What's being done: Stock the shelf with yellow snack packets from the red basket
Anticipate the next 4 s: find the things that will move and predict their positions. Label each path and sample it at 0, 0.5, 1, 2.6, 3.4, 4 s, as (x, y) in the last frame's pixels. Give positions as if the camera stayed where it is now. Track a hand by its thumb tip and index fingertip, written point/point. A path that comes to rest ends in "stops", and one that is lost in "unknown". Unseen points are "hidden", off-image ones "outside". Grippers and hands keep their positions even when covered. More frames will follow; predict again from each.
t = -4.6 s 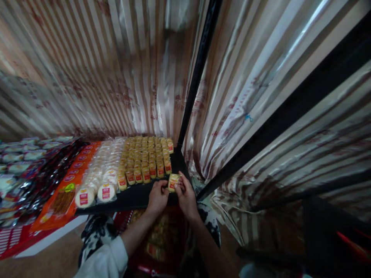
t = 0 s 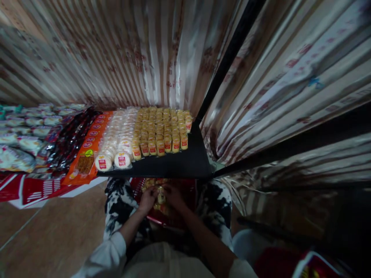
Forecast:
yellow snack packet with red label: (161, 194) (170, 190) (173, 184) (199, 131) hidden hidden
left hand: (158, 190)/(159, 189) (169, 189)/(170, 186) (168, 181)/(169, 179) (201, 131)/(204, 126) (199, 136)/(202, 136) (194, 140)/(200, 137)
right hand: (163, 191)/(160, 188) (173, 187)/(171, 180) (182, 194)/(176, 183) (200, 137)/(204, 130) (195, 134)/(193, 132) (197, 133)/(195, 132)

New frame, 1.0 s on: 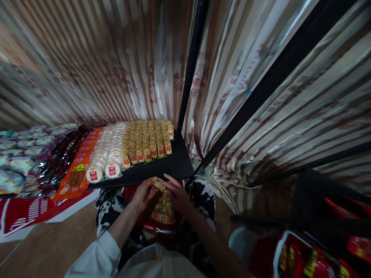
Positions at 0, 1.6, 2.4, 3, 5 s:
yellow snack packet with red label: (159, 185) (179, 136) hidden hidden (173, 137)
left hand: (155, 182)/(155, 180) (178, 136)/(181, 131) (178, 140)/(181, 140) (174, 144)/(179, 141) (148, 200)/(150, 195)
right hand: (166, 190)/(161, 181) (179, 141)/(182, 135) (176, 139)/(175, 138) (177, 138)/(176, 138) unknown

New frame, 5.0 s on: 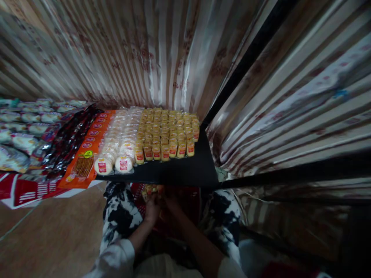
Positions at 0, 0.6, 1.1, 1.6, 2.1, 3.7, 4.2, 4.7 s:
yellow snack packet with red label: hidden (181, 194) (206, 160) (208, 141) (197, 139) stops
left hand: (158, 200)/(160, 195) (176, 203)/(178, 196) (200, 170)/(198, 160) (205, 155)/(204, 150) (196, 157)/(196, 153) (158, 196)/(160, 194) unknown

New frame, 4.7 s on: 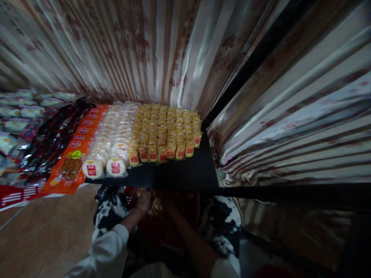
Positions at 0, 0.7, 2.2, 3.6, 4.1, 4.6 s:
yellow snack packet with red label: hidden (169, 205) (199, 147) stops
left hand: (149, 198)/(154, 193) (168, 205)/(171, 191) (197, 162)/(197, 155) unknown
right hand: (158, 194)/(155, 192) (176, 213)/(171, 201) (200, 151)/(200, 145) (163, 220)/(160, 211) (161, 219)/(158, 212) (177, 211)/(173, 203)

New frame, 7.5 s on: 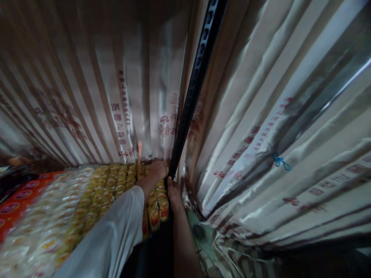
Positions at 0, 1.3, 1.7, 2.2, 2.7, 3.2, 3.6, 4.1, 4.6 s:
yellow snack packet with red label: hidden hidden hidden outside outside outside outside (150, 273) (171, 184)

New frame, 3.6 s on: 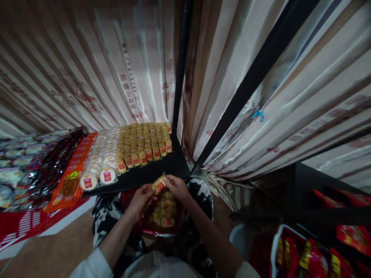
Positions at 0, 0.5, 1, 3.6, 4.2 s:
yellow snack packet with red label: (159, 185) (163, 167) (173, 129) stops
left hand: (156, 188)/(156, 186) (160, 165)/(160, 160) (170, 127)/(173, 122) (154, 206)/(159, 201) unknown
right hand: (164, 178)/(161, 180) (171, 166)/(168, 167) (176, 139)/(175, 131) (158, 190)/(156, 189) (162, 188)/(160, 188)

